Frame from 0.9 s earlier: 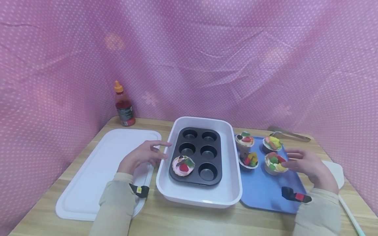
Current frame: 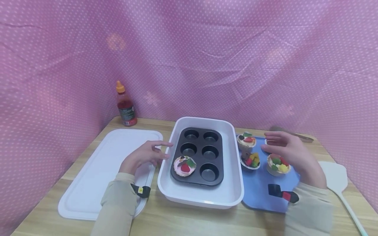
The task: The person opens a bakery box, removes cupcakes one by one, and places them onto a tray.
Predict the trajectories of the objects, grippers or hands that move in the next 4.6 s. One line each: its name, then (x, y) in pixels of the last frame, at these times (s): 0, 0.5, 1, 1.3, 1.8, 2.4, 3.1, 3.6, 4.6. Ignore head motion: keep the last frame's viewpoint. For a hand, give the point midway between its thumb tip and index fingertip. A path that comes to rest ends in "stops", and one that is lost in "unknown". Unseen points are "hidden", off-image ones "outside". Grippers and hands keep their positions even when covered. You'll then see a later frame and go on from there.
right hand: (260, 140) (236, 137) (215, 137) (205, 136) (198, 137) (191, 141) (184, 151) (179, 157) (178, 164)

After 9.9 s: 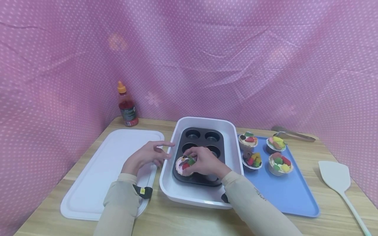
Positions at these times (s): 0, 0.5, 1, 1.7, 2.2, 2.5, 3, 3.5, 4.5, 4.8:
pink frosted strawberry cupcake: (185, 165) (186, 163) (192, 156) (218, 144) (247, 153) (257, 161) (263, 175) (261, 184) stops
right hand: (179, 164) (179, 160) (187, 154) (214, 142) (244, 149) (254, 157) (258, 172) (255, 181) stops

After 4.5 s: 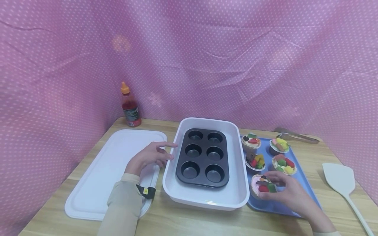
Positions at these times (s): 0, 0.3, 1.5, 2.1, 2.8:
right hand: (258, 183) (258, 184) (257, 184) (257, 183) (262, 169)

